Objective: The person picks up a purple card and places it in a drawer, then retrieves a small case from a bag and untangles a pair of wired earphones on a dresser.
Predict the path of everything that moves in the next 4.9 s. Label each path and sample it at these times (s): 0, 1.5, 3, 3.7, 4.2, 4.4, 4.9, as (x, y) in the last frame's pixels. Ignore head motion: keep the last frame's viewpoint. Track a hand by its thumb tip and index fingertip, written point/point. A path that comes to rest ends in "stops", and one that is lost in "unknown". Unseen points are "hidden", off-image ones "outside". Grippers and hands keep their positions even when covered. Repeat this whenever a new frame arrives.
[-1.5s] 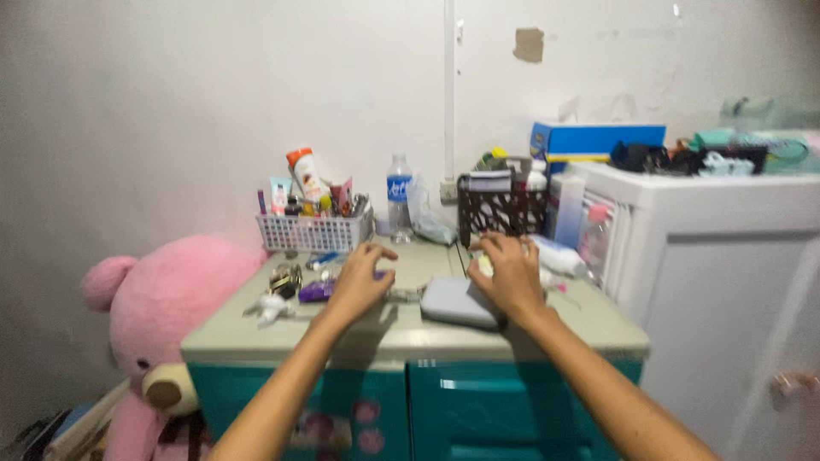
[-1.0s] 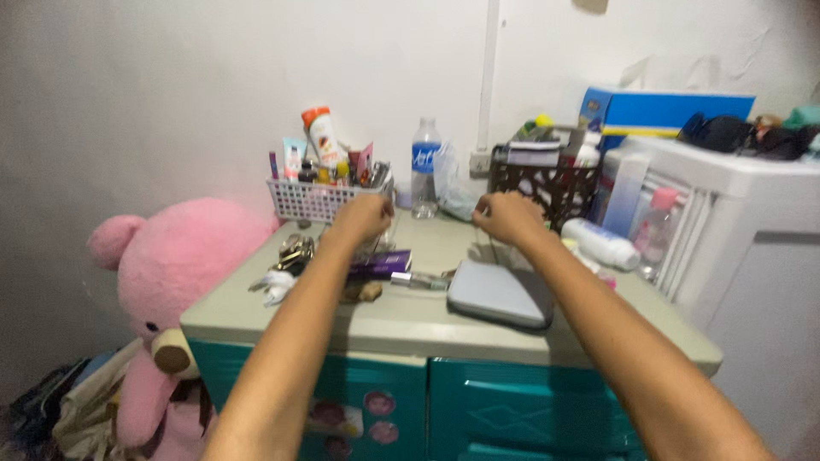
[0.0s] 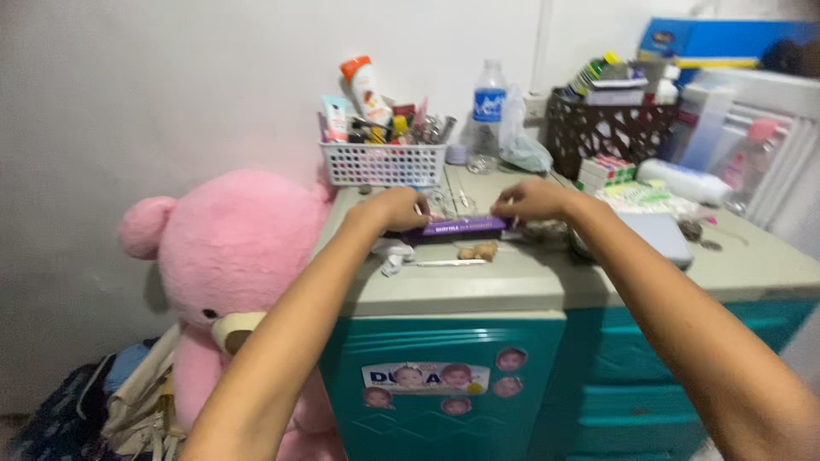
purple chocolate box: (456, 227) (550, 209) outside outside outside outside outside
teal plastic drawer: (647, 343) (647, 343) (598, 318) (650, 400) outside stops
left hand: (425, 222)/(423, 217) (508, 211)/(513, 194) (595, 327)/(592, 334) (629, 427)/(613, 418) outside outside (728, 429)/(725, 370)
right hand: (495, 210)/(497, 208) (537, 230)/(519, 196) outside outside outside/(787, 350) outside/(774, 344) (780, 443)/(715, 357)

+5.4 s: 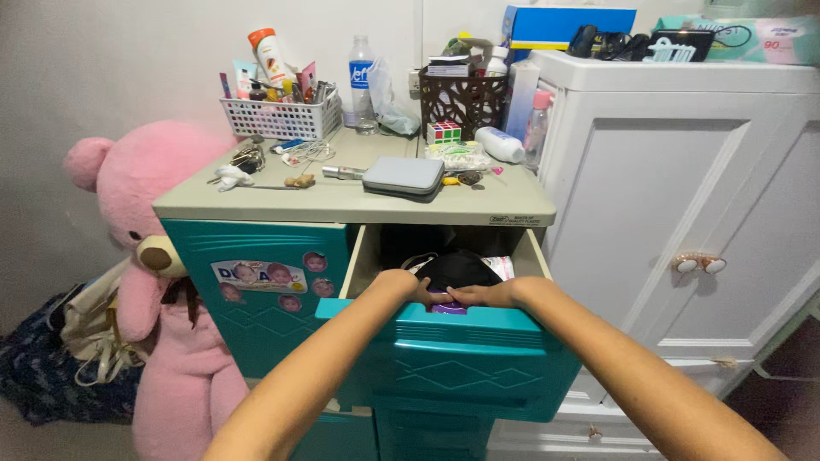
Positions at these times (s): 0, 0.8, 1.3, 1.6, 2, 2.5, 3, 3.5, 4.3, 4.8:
teal plastic drawer: (455, 362) (455, 362) (455, 362) (455, 362) (455, 362) (447, 357) (454, 313) (453, 275) (445, 279) (445, 279)
gray zippered case: (404, 177) (404, 177) (404, 177) (404, 177) (404, 177) (404, 177) (404, 177) (404, 177) (410, 186) (409, 159)
left hand: (448, 302)/(428, 278) (414, 310)/(414, 311) (395, 323)/(418, 318) (391, 322)/(406, 312) (385, 289)/(404, 290) (451, 295)/(442, 247) (460, 272)/(437, 215) (453, 246)/(443, 210) (397, 206)/(394, 168) (375, 153)/(377, 137)
right hand: (465, 313)/(447, 287) (484, 313)/(441, 298) (461, 306)/(462, 304) (439, 309)/(449, 305) (455, 357)/(450, 319) (448, 340)/(439, 260) (453, 297)/(452, 212) (447, 256)/(453, 198) (411, 209)/(425, 168) (410, 178)/(412, 148)

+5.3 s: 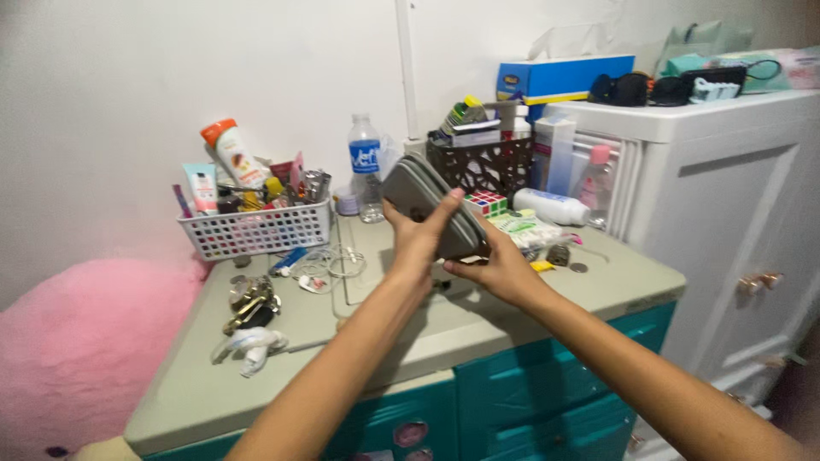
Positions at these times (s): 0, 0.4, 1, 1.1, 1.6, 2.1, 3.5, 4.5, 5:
gray zippered case: (433, 207) (471, 242) (394, 292) (368, 287) (154, 376) outside outside outside outside
left hand: (458, 195)/(388, 190) (485, 245)/(405, 202) (416, 303)/(320, 231) (389, 289)/(330, 229) (160, 336)/(183, 315) outside outside outside outside
right hand: (455, 265)/(461, 211) (475, 182)/(452, 212) (370, 202)/(361, 207) (342, 207)/(331, 215) (147, 276)/(129, 313) outside outside outside outside

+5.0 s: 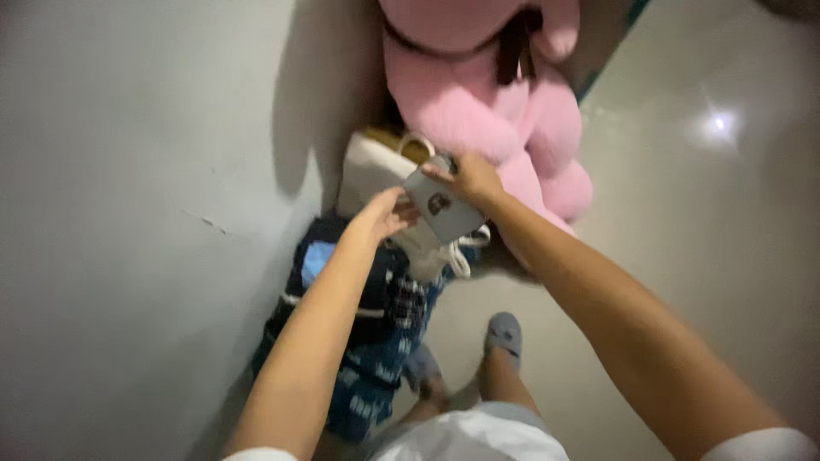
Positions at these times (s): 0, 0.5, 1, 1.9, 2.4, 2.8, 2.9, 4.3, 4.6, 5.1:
gray zippered case: (443, 202) (451, 233) (451, 234) (467, 218) (479, 211) (481, 217) (480, 218) (468, 187) (470, 196) (470, 196)
cream leather backpack: (391, 199) (391, 199) (388, 193) (410, 186) (418, 187) (412, 188) (411, 189) (365, 180) (386, 189) (387, 201)
left hand: (403, 188)/(412, 192) (354, 186)/(361, 182) (370, 166)/(341, 147) (379, 152)/(352, 166) (380, 171)/(376, 178) (387, 166)/(399, 174) (399, 188)/(407, 195) (396, 138)/(410, 90) (360, 159)/(351, 150) (343, 183)/(343, 181)
right hand: (424, 172)/(442, 162) (431, 209)/(444, 195) (433, 212)/(447, 202) (457, 193)/(467, 191) (465, 187)/(474, 186) (467, 187)/(472, 189) (469, 182)/(472, 190) (429, 150)/(449, 101) (431, 154)/(455, 108) (436, 157)/(460, 113)

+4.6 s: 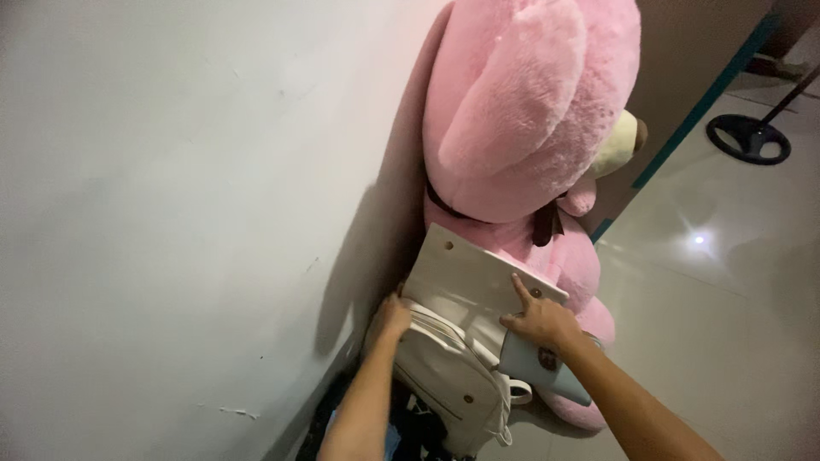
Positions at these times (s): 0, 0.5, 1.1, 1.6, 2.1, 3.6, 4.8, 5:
gray zippered case: (548, 365) (547, 365) (561, 336) (559, 341) (564, 332) (483, 325) (453, 329) (450, 330)
cream leather backpack: (455, 352) (452, 362) (466, 344) (468, 339) (483, 330) (439, 327) stops
left hand: (406, 304)/(392, 292) (382, 324)/(378, 318) (396, 317)/(392, 315) (393, 313)/(390, 313) (426, 276)/(421, 280) (440, 364)/(440, 365) (423, 367)/(425, 367) (421, 386)/(425, 384)
right hand: (503, 321)/(517, 274) (506, 323)/(520, 277) (519, 301)/(533, 252) (516, 304)/(532, 259) (520, 300)/(529, 258) (469, 310)/(479, 290) (468, 331)/(472, 329) (465, 333)/(467, 327)

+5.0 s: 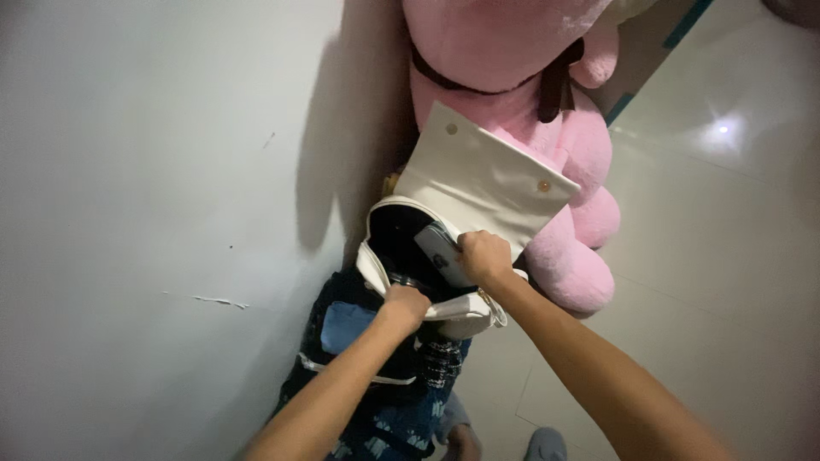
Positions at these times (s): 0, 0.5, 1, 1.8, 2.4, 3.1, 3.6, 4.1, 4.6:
cream leather backpack: (433, 254) (430, 255) (436, 253) (423, 256) (430, 262) (434, 255) (443, 264) (448, 277) (455, 259)
left hand: (414, 314)/(419, 311) (416, 321)/(417, 318) (425, 299)/(438, 288) (397, 268)/(396, 272) (430, 281)/(432, 268) (481, 284)/(474, 282) (413, 222)/(405, 219) (407, 231)/(396, 230) (372, 223)/(373, 226)
right hand: (461, 258)/(464, 251) (446, 265)/(449, 262) (474, 272)/(469, 269) (469, 318)/(475, 322) (470, 308)/(475, 315) (483, 315)/(501, 285) (463, 289)/(489, 259) (457, 273)/(464, 264) (471, 270)/(476, 263)

